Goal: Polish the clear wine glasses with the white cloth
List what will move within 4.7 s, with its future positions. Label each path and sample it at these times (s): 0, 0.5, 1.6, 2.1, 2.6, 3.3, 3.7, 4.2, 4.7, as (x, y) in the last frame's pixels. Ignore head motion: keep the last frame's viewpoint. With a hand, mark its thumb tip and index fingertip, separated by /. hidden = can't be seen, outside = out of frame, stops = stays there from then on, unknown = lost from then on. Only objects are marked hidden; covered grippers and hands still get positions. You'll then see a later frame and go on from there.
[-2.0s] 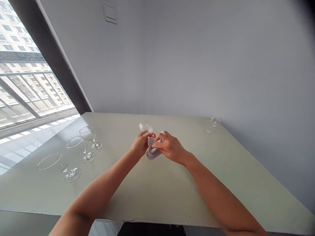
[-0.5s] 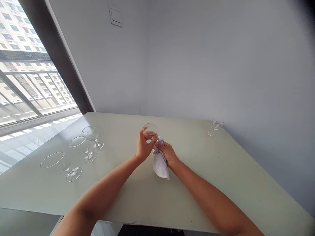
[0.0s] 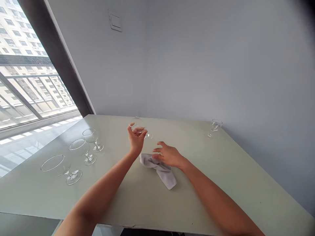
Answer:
white cloth: (160, 170) (160, 170) (160, 170) (147, 178) (152, 176) (170, 139) (171, 159) (169, 146) (167, 134)
clear wine glass: (141, 132) (159, 137) (201, 127) stops
clear wine glass: (93, 139) (93, 139) (93, 139) (93, 139) (91, 140) (147, 137) (157, 141) (169, 146) (167, 140)
left hand: (146, 131)/(136, 125) (162, 145)/(155, 133) (158, 147)/(157, 141) (136, 138)/(131, 133) (104, 142)/(91, 142) (145, 145)/(145, 148) (156, 157)/(158, 158) (161, 151)/(163, 145) (165, 147)/(170, 143)
right hand: (155, 155)/(155, 152) (161, 145)/(162, 146) (199, 132)/(200, 131) (150, 176)/(146, 166) (151, 178)/(151, 164) (173, 145)/(171, 141) (166, 149)/(163, 152) unknown

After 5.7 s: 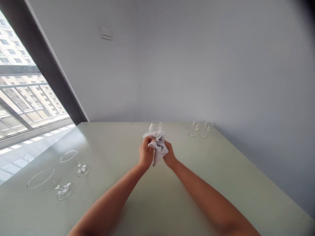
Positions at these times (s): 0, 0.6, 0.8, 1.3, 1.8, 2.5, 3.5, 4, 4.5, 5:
white cloth: (158, 147) (158, 136) (157, 147) (157, 147) (158, 149) (152, 152) (155, 157) (153, 154) (162, 130) (159, 144)
clear wine glass: (156, 132) (152, 137) (152, 138) (156, 142) (154, 143) (152, 147) (153, 145) (144, 158) (150, 149) (158, 147)
left hand: (152, 141)/(154, 140) (148, 141)/(148, 138) (147, 141)/(148, 137) (150, 145)/(153, 142) (147, 146)/(150, 142) (142, 148)/(149, 145) (145, 146)/(146, 142) (140, 156)/(134, 165) (147, 151)/(149, 156) (153, 154)/(154, 152)
right hand: (157, 144)/(158, 147) (161, 140)/(159, 133) (161, 140)/(162, 143) (158, 144)/(154, 144) (160, 145)/(157, 147) (158, 141)/(152, 146) (157, 150)/(154, 152) (159, 163)/(151, 165) (162, 146)/(160, 142) (164, 136)/(164, 142)

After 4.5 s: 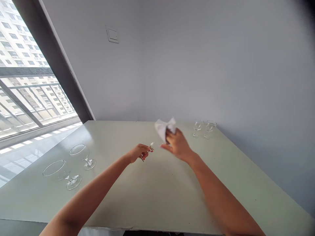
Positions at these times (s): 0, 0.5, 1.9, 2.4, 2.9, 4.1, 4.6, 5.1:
white cloth: (165, 128) (161, 142) (154, 153) (167, 139) (157, 148) (151, 172) (154, 177) (154, 177)
clear wine glass: (153, 146) (161, 145) (150, 136) (138, 126) (144, 129) (139, 130) (164, 134) (188, 128)
left hand: (150, 149)/(152, 153) (156, 151)/(157, 150) (156, 142)/(155, 136) (145, 129)/(142, 128) (150, 134)/(151, 134) (148, 135)/(139, 130) (161, 149)/(155, 137) (160, 153)/(160, 148)
right hand: (164, 144)/(163, 140) (167, 134)/(167, 140) (159, 144)/(153, 147) (171, 133)/(168, 140) (157, 147)/(156, 147) (155, 159)/(154, 162) (163, 143)/(165, 148) (185, 134)/(185, 137)

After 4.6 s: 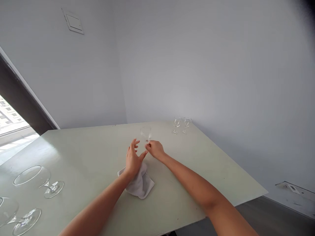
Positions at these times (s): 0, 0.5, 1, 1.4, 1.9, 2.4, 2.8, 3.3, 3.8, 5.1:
white cloth: (139, 183) (139, 183) (139, 183) (133, 183) (143, 169) (144, 169) (150, 155) (138, 146) (149, 155) (156, 143)
clear wine glass: (146, 136) (168, 127) stops
clear wine glass: (37, 181) (37, 181) (37, 181) (37, 181) (37, 181) (89, 157) (119, 143) (131, 148) (143, 152) (133, 143)
left hand: (145, 152)/(137, 140) (144, 157)/(144, 151) (142, 155)/(143, 151) (134, 151)/(134, 147) (62, 188)/(47, 188) unknown
right hand: (147, 146)/(148, 150) (166, 133)/(167, 136) (166, 131)/(168, 132) (133, 189)/(132, 183) (145, 171)/(146, 175) (142, 177)/(145, 175) (156, 142)/(153, 145) (138, 157)/(134, 154) (147, 143)/(148, 147) (158, 137)/(161, 138)

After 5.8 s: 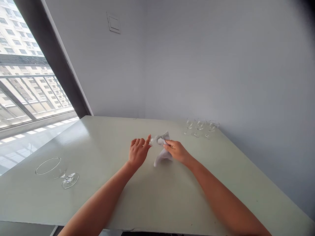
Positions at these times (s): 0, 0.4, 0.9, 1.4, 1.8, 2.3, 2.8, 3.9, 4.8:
white cloth: (163, 150) (160, 158) (160, 163) (161, 160) (167, 167) (168, 162) (158, 163) (173, 135) (158, 149)
clear wine glass: (157, 141) (158, 145) (159, 146) (160, 146) (160, 153) (160, 152) (157, 147) (156, 141) (156, 139)
left hand: (149, 146)/(151, 137) (150, 147)/(153, 139) (151, 148)/(152, 147) (154, 149)/(155, 145) (157, 155)/(157, 159) (156, 156)/(156, 158) (150, 147)/(152, 145) (154, 150)/(155, 151) (154, 152)/(155, 151)
right hand: (164, 145)/(163, 149) (160, 152)/(155, 146) (162, 154)/(157, 147) (163, 148)/(158, 146) (167, 159)/(161, 155) (167, 158)/(160, 153) (160, 156)/(154, 150) (171, 142)/(166, 137) (159, 146)/(156, 144)

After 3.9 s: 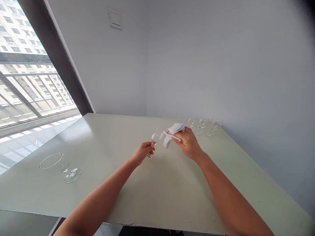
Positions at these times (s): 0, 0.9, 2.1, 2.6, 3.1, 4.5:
white cloth: (173, 133) (158, 147) (164, 142) (157, 154) (160, 147) (151, 171)
clear wine glass: (156, 138) (156, 136) (142, 137) (142, 136) (144, 140) (179, 126)
left hand: (154, 147)/(156, 149) (154, 150)/(155, 149) (148, 138)/(144, 135) (150, 140)/(151, 140) (152, 143)/(148, 138) (158, 150)/(157, 147)
right hand: (171, 140)/(166, 135) (159, 143)/(156, 142) (163, 150)/(158, 145) (159, 152)/(157, 151) (157, 149)/(155, 147) (176, 132)/(175, 134)

